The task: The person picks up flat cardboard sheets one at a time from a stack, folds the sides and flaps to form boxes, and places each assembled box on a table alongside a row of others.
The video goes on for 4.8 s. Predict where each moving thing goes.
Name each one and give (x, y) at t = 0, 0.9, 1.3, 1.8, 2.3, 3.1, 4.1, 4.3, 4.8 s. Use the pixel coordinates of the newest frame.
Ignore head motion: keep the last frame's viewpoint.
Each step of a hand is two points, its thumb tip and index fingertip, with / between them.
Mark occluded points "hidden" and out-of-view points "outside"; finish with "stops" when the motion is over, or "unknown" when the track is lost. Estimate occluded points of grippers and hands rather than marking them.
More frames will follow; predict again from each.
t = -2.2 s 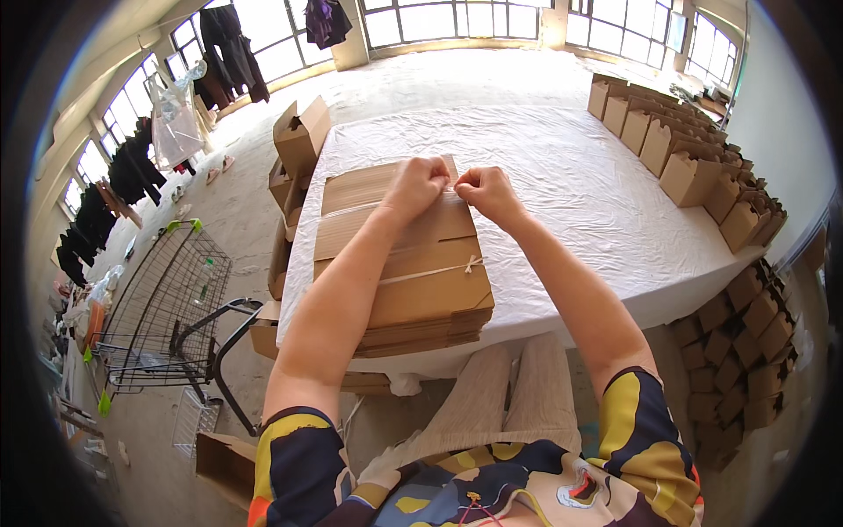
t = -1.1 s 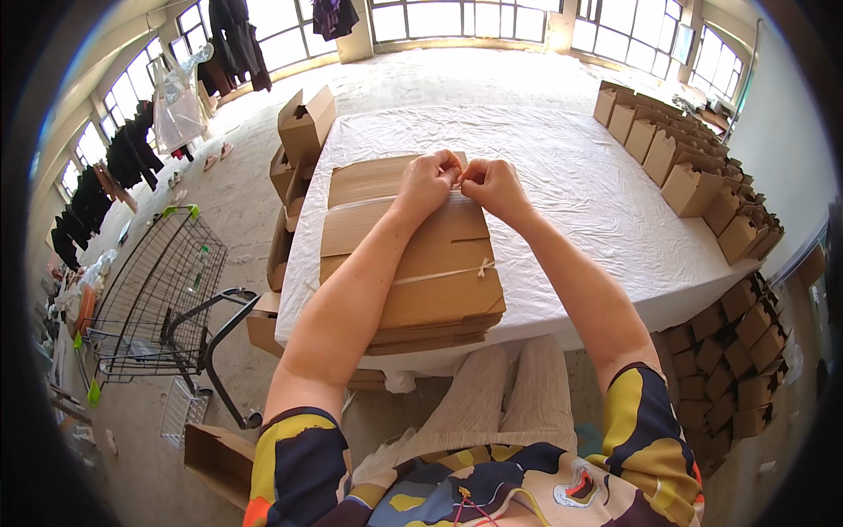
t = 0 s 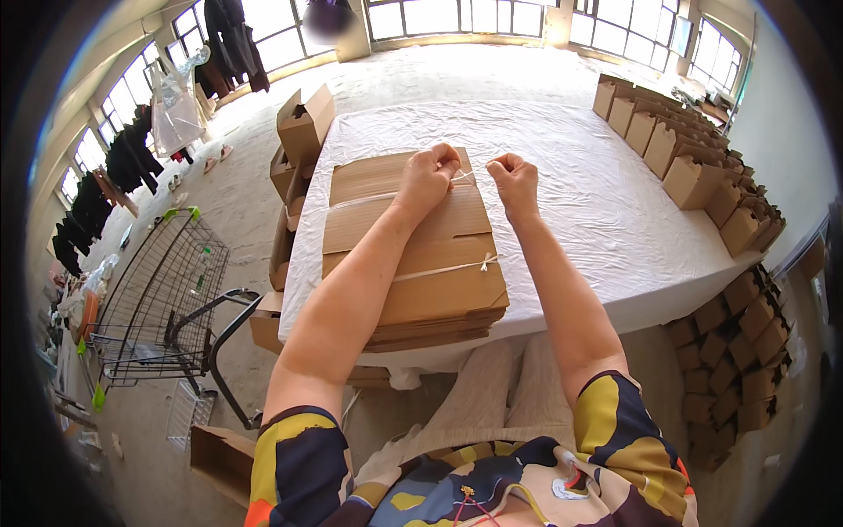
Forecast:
left hand: (457, 163)/(458, 164) (458, 180)/(461, 172) stops
right hand: (489, 164)/(486, 167) (495, 152)/(490, 151) (483, 179)/(491, 193) (475, 186)/(478, 190) (476, 184)/(473, 189) (502, 166)/(498, 158) (481, 167)/(461, 158) (486, 172)/(466, 163) (504, 184)/(484, 174)

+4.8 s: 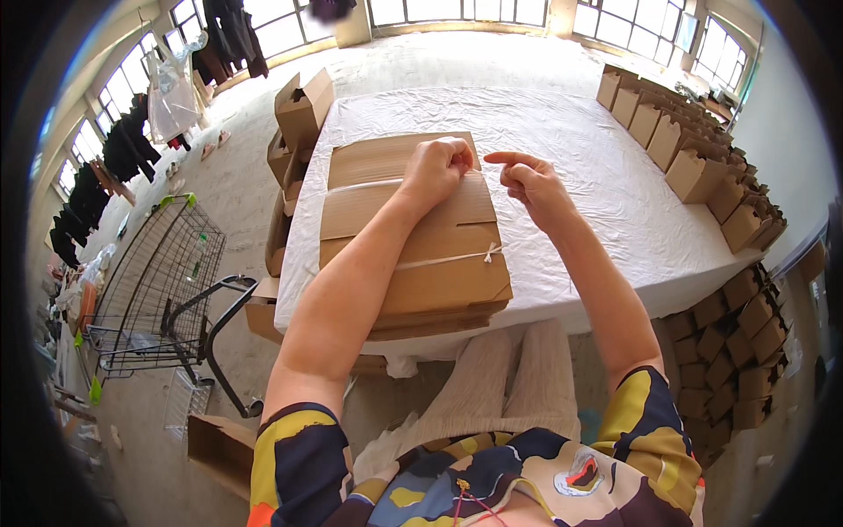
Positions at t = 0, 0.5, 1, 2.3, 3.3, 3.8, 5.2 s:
white tie string: (469, 171) (468, 172) (468, 172) (475, 167) (478, 183) stops
left hand: (461, 166)/(465, 164) (459, 166)/(464, 163) (459, 166)/(463, 163) (467, 171)/(465, 167) (470, 181)/(471, 178) stops
right hand: (507, 170)/(487, 159) (496, 176)/(496, 182) (494, 177)/(494, 178) (482, 165)/(474, 160) (502, 196)/(501, 198) (499, 202)/(488, 187) (505, 191)/(493, 181)

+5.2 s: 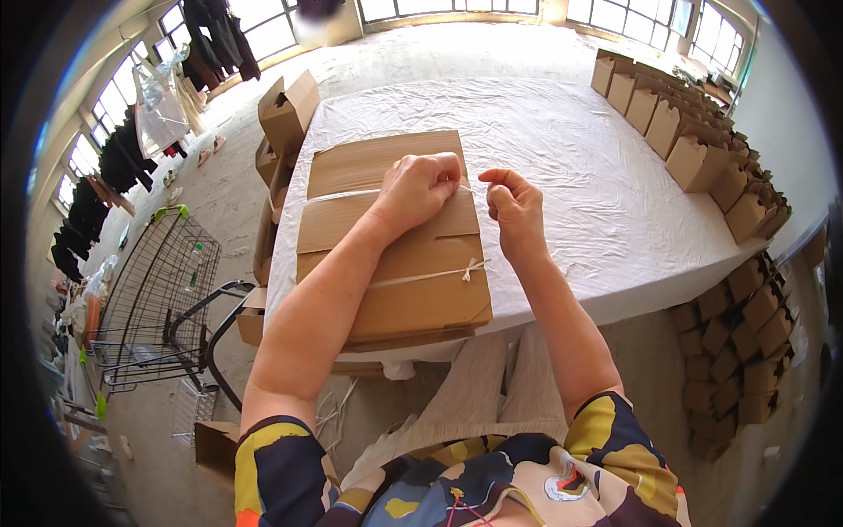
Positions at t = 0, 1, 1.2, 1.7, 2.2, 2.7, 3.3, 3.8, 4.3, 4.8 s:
white tie string: (460, 187) (462, 186) (462, 187) (462, 188) (461, 181) (465, 179) (439, 163) (395, 172) (394, 159) (428, 149)
left hand: (450, 183)/(450, 180) (452, 184)/(450, 182) (451, 185)/(451, 181) (449, 187)/(451, 185) (452, 177)/(450, 179) (455, 173)/(452, 170) (379, 156)/(396, 150) (315, 187)/(333, 153) (309, 166)/(317, 163) (394, 141)/(406, 134)
right hand: (489, 189)/(476, 179) (484, 183)/(479, 183) (478, 178)/(472, 182) (489, 172)/(482, 180) (502, 193)/(500, 189) (474, 188)/(474, 179) (470, 172)/(468, 169) (465, 178)/(465, 162) (462, 174)/(445, 143) (462, 174)/(447, 148)

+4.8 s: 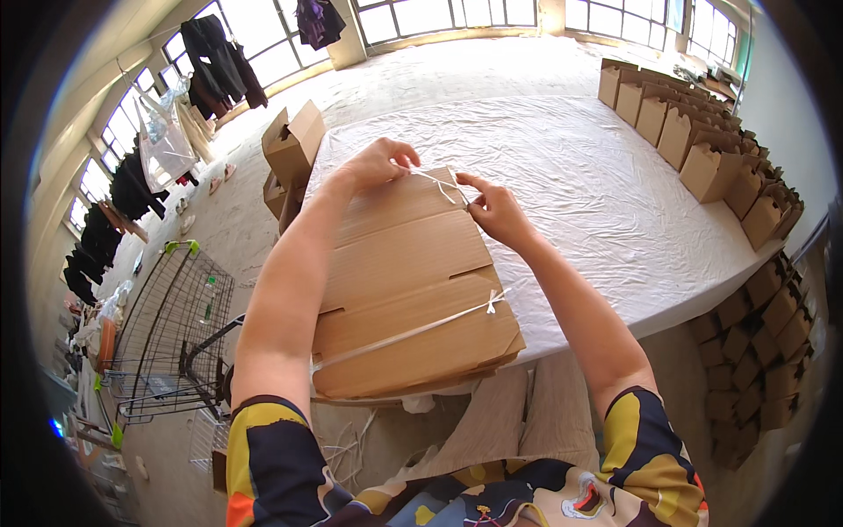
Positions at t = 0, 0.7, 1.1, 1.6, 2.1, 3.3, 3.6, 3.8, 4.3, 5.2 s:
stack of flat cardboard sheets: (402, 287) (397, 291) (407, 296) (407, 295) (402, 303) stops
white tie string: (437, 182) (475, 229) (479, 236) (467, 222) (482, 241) (519, 293) stops
white tie string: (411, 332) (411, 332) (411, 332) (411, 332) (411, 332) (481, 359) (490, 359) (485, 374) (484, 370) (484, 366)
left hand: (401, 175)/(414, 167) (383, 189)/(396, 182) (431, 219)/(417, 182) (434, 226)/(424, 185) (435, 227)/(431, 190) (458, 342)/(488, 331) (465, 362)/(476, 355) (462, 376)/(472, 366) (466, 369)/(469, 363) (468, 365)/(466, 360)
right hand: (474, 208)/(457, 180) (471, 200)/(458, 196) (463, 207)/(459, 206) (455, 195)/(454, 199) (503, 204)/(501, 204) (502, 356)/(499, 355) (509, 356)/(505, 354) (506, 378)/(503, 373) (493, 367)/(496, 362) (498, 367)/(500, 360)

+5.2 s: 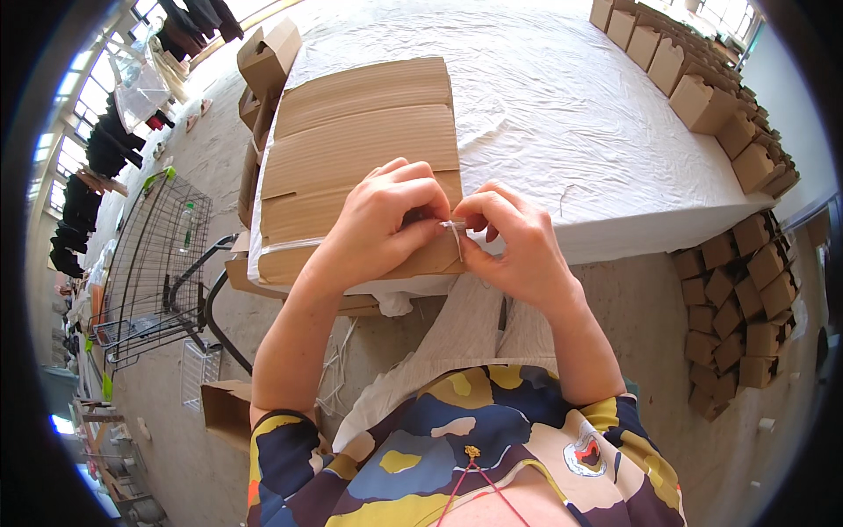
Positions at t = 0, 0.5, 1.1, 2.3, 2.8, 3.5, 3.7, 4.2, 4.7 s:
right hand: (466, 231)/(468, 221) (464, 222)/(470, 222) (478, 219)/(487, 223) (527, 199)/(526, 201) (493, 230)/(481, 215) (489, 231)/(484, 221) (503, 236)/(498, 228) (496, 243)/(508, 232) (485, 248)/(483, 246)

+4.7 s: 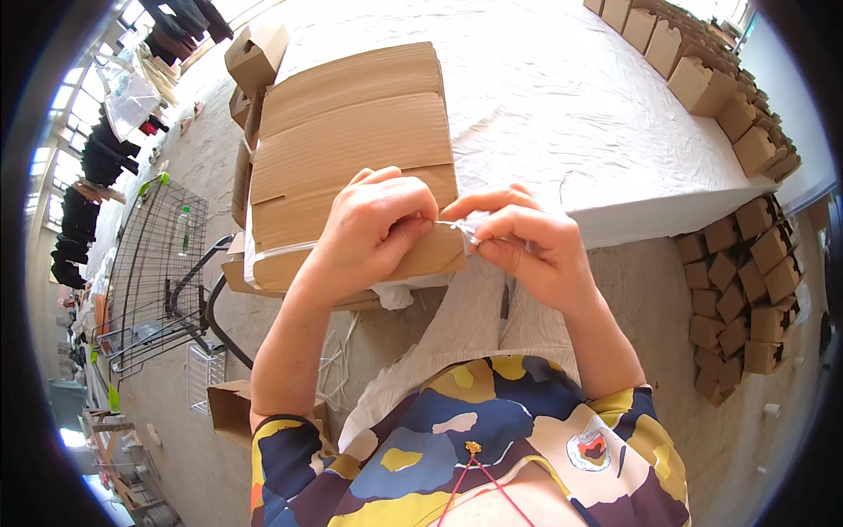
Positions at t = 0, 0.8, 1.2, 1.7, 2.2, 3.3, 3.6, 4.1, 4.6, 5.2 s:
white tie string: (452, 224) (459, 222) (459, 223) (452, 222) (449, 243) (454, 216) (437, 212) (485, 236) (254, 269) (306, 375)
left hand: (422, 223)/(421, 222) (419, 222)/(421, 222) (421, 219)/(420, 223) (424, 224)/(424, 222) (420, 231)/(424, 231) (419, 218)/(420, 216) (417, 217)/(424, 215) (423, 217)/(428, 216) (220, 248)/(223, 246) (240, 239)/(238, 218)
right hand: (480, 241)/(478, 238) (523, 220)/(521, 221) (491, 236)/(487, 222) (479, 246)/(474, 245) (481, 229)/(471, 237) (492, 230)/(490, 223) (480, 221)/(466, 223) (505, 220)/(498, 232) (520, 233)/(523, 241) (493, 153)/(484, 151)

